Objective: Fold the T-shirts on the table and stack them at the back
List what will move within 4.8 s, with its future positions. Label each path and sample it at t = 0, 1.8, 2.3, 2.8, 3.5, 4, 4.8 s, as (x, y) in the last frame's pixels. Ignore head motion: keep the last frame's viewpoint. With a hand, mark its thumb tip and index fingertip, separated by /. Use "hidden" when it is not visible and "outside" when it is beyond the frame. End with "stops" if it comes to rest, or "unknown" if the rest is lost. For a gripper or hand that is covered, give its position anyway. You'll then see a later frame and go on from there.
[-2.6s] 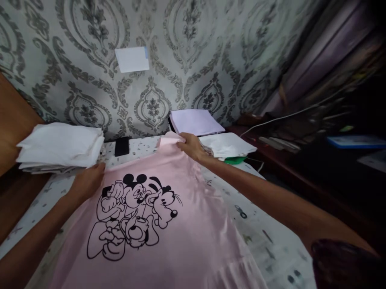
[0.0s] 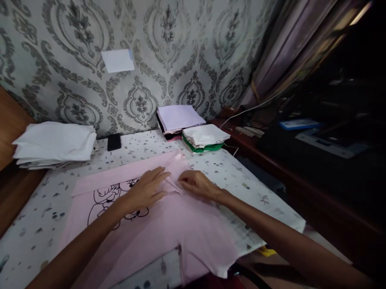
pink T-shirt with cartoon print: (148, 217) (156, 214) (158, 214) (156, 212) (155, 213) (149, 216) (151, 214)
left hand: (164, 192)/(168, 174) (150, 171)/(149, 171) (133, 167)/(127, 168) (127, 167)/(126, 169) (126, 165)/(124, 165) (142, 176)/(139, 166) (132, 165)/(134, 163)
right hand: (182, 180)/(179, 182) (179, 160)/(172, 166) (176, 162)/(169, 157) (175, 161)/(170, 158) (174, 164)/(169, 162) (171, 179)/(166, 170) (184, 164)/(178, 164)

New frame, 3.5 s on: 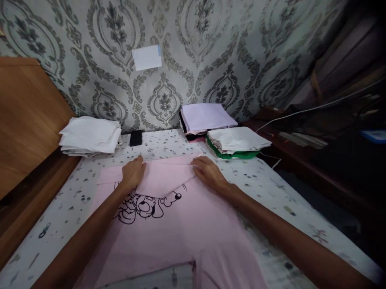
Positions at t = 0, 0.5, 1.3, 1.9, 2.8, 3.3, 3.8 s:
pink T-shirt with cartoon print: (169, 217) (163, 218) (165, 216) (170, 212) (159, 214) (157, 215) (148, 234)
left hand: (145, 162)/(143, 162) (159, 176)/(157, 165) (151, 163)/(152, 161) (176, 169)/(174, 160) (107, 277)/(114, 255) (85, 272)/(98, 257) unknown
right hand: (195, 168)/(189, 165) (190, 184)/(185, 174) (207, 170)/(199, 168) (197, 168)/(195, 159) outside/(271, 288) outside (237, 220)/(221, 226)

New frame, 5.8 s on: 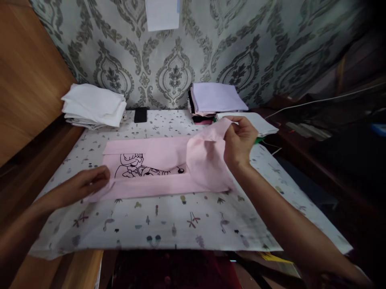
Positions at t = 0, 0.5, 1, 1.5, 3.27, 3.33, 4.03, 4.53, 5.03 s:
pink T-shirt with cartoon print: (169, 169) (165, 166) (162, 165) (165, 167) (162, 163) stops
left hand: (111, 174)/(104, 177) (121, 161)/(120, 165) (109, 177)/(105, 167) (103, 174)/(97, 178) (106, 171)/(106, 173) (106, 170)/(101, 178) (102, 167)/(99, 167) (98, 163)/(95, 168) (99, 169)/(98, 171)
right hand: (219, 122)/(220, 121) (222, 157)/(220, 157) (230, 184)/(231, 188) (235, 175)/(231, 176) (226, 179)/(228, 181) (226, 179)/(228, 180) (224, 177)/(227, 180) (222, 177)/(226, 179) (221, 174)/(223, 176)

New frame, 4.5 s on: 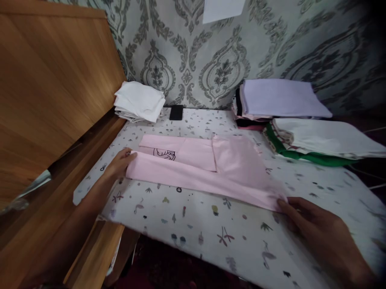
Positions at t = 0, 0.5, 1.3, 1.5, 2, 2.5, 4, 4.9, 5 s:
pink T-shirt with cartoon print: (196, 167) (195, 167) (195, 168) (195, 167) (199, 167) (200, 168) (212, 165) (210, 162) (209, 163)
left hand: (137, 154)/(133, 157) (137, 158)/(136, 160) (133, 162)/(131, 162) (135, 161)/(138, 160) (148, 162)/(144, 165) (238, 134)/(237, 133) (238, 106)/(234, 106) (204, 168)/(193, 169) (203, 170)/(191, 168)
right hand: (278, 201)/(280, 204) (275, 196)/(275, 198) (269, 193)/(272, 198) (270, 191)/(273, 198) (274, 185)/(284, 200) (283, 192)/(290, 203) (293, 195)/(300, 205) (261, 176)/(252, 174) (237, 169)/(229, 166)

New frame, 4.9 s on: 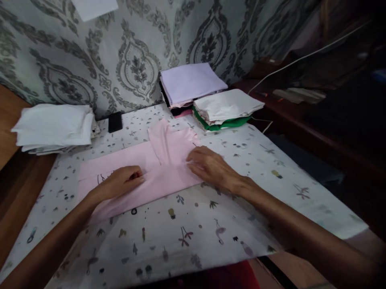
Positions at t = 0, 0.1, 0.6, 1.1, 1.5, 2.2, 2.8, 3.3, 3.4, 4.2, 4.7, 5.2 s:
pink T-shirt with cartoon print: (148, 170) (148, 171) (142, 175) (138, 173) (137, 173) (139, 179) (147, 178) (147, 174) (145, 173) (142, 180) (142, 177) (144, 175)
left hand: (145, 179)/(138, 184) (144, 181)/(134, 185) (119, 186)/(116, 185) (79, 197)/(70, 201) (75, 199)/(64, 204) (121, 181)/(123, 177) (178, 147)/(180, 149) (168, 122)/(165, 123) (165, 118)/(163, 119) (133, 141)/(133, 141) (135, 155)/(138, 157) (150, 146)/(149, 149)
right hand: (190, 165)/(186, 164) (172, 167)/(167, 165) (158, 171)/(152, 165) (156, 172)/(152, 165) (161, 168)/(155, 162) (227, 161)/(224, 165) (219, 169)/(213, 166) (192, 161)/(187, 161) (193, 159)/(188, 160) (197, 159)/(193, 157) (194, 160)/(194, 165) (196, 161)/(197, 160)

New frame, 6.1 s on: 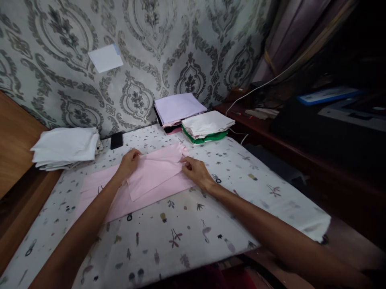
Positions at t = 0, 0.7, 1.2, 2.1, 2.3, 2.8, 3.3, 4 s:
pink T-shirt with cartoon print: (139, 183) (138, 184) (134, 181) (133, 182) (131, 184) (137, 181) (140, 182) (136, 182)
left hand: (138, 158)/(141, 156) (130, 166)/(132, 166) (166, 175)/(170, 166) (166, 184)/(167, 176) (155, 185)/(155, 184) (144, 190)/(146, 192) (141, 196)/(141, 200) (108, 180)/(110, 171)
right hand: (185, 167)/(179, 163) (190, 166)/(184, 165) (193, 166)/(188, 167) (192, 163)/(188, 159) (192, 167)/(188, 163) (191, 166)/(186, 163) (190, 166)/(186, 166) (132, 196)/(128, 193)

